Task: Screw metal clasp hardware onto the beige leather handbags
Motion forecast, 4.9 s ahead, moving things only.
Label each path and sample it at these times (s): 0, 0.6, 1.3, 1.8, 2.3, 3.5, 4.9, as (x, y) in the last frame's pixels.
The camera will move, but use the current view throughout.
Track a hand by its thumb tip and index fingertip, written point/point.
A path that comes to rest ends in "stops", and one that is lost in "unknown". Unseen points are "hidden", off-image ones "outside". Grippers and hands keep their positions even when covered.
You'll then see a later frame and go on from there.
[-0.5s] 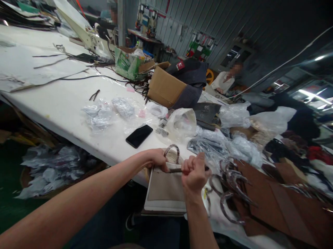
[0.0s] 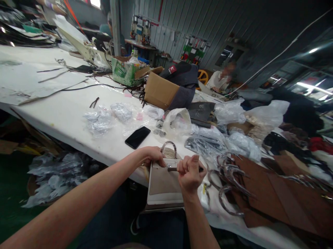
beige leather handbag: (165, 183) (166, 183) (165, 183) (167, 181) (165, 183) (173, 178) hidden
dark flat metal tool: (185, 169) (172, 154) (182, 162) (176, 151) (181, 166) (196, 156) (196, 156)
left hand: (165, 169)/(167, 164) (166, 169)/(167, 163) (164, 170)/(166, 164) (165, 169)/(166, 162) (164, 170)/(165, 164) (170, 163)/(167, 160) unknown
right hand: (196, 156)/(190, 173) (171, 129)/(175, 143) (186, 142)/(185, 159) (171, 126)/(177, 139) (187, 152)/(182, 169) (188, 165)/(182, 159) unknown

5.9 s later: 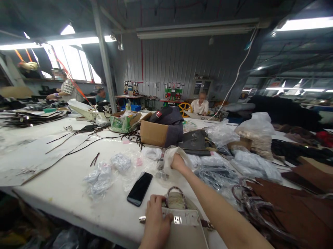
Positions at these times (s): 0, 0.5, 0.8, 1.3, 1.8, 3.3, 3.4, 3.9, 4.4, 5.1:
beige leather handbag: (182, 232) (181, 246) (181, 247) (181, 244) outside outside outside outside outside outside
small silver clasp piece: hidden (177, 166) (178, 164) (177, 162) (188, 188) (159, 213) (159, 213) (159, 214) stops
left hand: (166, 217)/(166, 202) (167, 217)/(165, 202) (168, 216)/(165, 202) (168, 217)/(165, 202) (169, 216)/(165, 202) (160, 213)/(163, 209) stops
right hand: (166, 159)/(167, 157) (176, 160)/(175, 160) (178, 159)/(178, 158) (174, 157)/(177, 157) (188, 185)/(187, 185) (163, 223)/(163, 220) (163, 222)/(162, 220) (165, 215)/(160, 214) (160, 215)/(157, 211) (160, 215)/(158, 211)

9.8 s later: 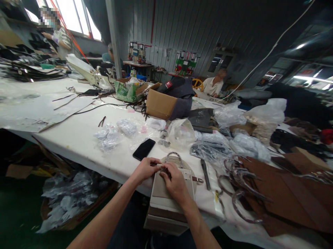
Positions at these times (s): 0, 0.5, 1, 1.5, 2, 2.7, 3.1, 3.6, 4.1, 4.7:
beige leather handbag: (166, 198) (167, 198) (169, 197) (171, 193) (169, 197) (174, 196) (175, 193) (176, 196) (175, 198) (176, 195)
small silver clasp piece: hidden hidden (162, 170) (179, 177) (183, 175) (188, 174) (185, 172) stops
left hand: (162, 168)/(162, 165) (163, 168)/(163, 166) (163, 168)/(163, 164) (162, 170)/(163, 165) (161, 171)/(163, 166) (169, 168)/(176, 162) (182, 175)/(186, 168) stops
right hand: (163, 173)/(160, 168) (163, 173)/(159, 168) (164, 172)/(159, 166) (183, 178)/(179, 178) (185, 181)/(177, 178) (189, 180)/(186, 176) (190, 178)/(187, 176) (189, 176)/(187, 177) (192, 174)/(189, 169) (191, 174)/(187, 172)

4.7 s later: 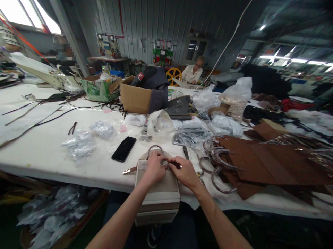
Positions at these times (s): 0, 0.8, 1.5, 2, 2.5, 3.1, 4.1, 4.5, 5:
dark flat metal tool: (186, 154) (186, 154) (188, 156) (198, 169) (171, 159) (175, 161) (171, 159) (171, 149) (168, 162)
right hand: (170, 164)/(166, 163) (169, 166)/(165, 163) (183, 149)/(187, 147) (195, 154)/(196, 152) (170, 147)/(172, 160) (179, 143)/(180, 158) (169, 143)/(173, 156) (170, 128)/(176, 142) (167, 145)/(171, 158)

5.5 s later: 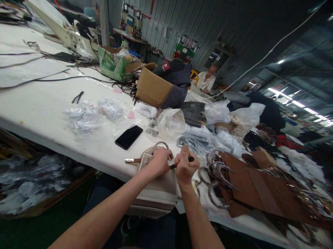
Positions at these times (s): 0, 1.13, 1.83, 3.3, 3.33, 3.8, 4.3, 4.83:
beige leather handbag: (157, 182) (151, 184) (150, 185) (150, 184) (149, 184) (151, 186) (146, 188) (149, 188)
dark flat metal tool: (182, 163) (158, 155) (156, 156) (154, 156) (154, 156) (155, 146) (149, 161) (158, 152)
left hand: (166, 164)/(173, 160) (146, 159)/(148, 157) (144, 161)/(148, 160) (144, 162)/(149, 162) (143, 162)/(148, 162) (144, 163)/(148, 157) stops
right hand: (186, 147)/(183, 161) (163, 139)/(158, 155) (160, 140)/(156, 156) (159, 137)/(156, 154) (158, 137)/(156, 154) (160, 121)/(162, 135) (155, 141)/(151, 159) (167, 128)/(168, 145)

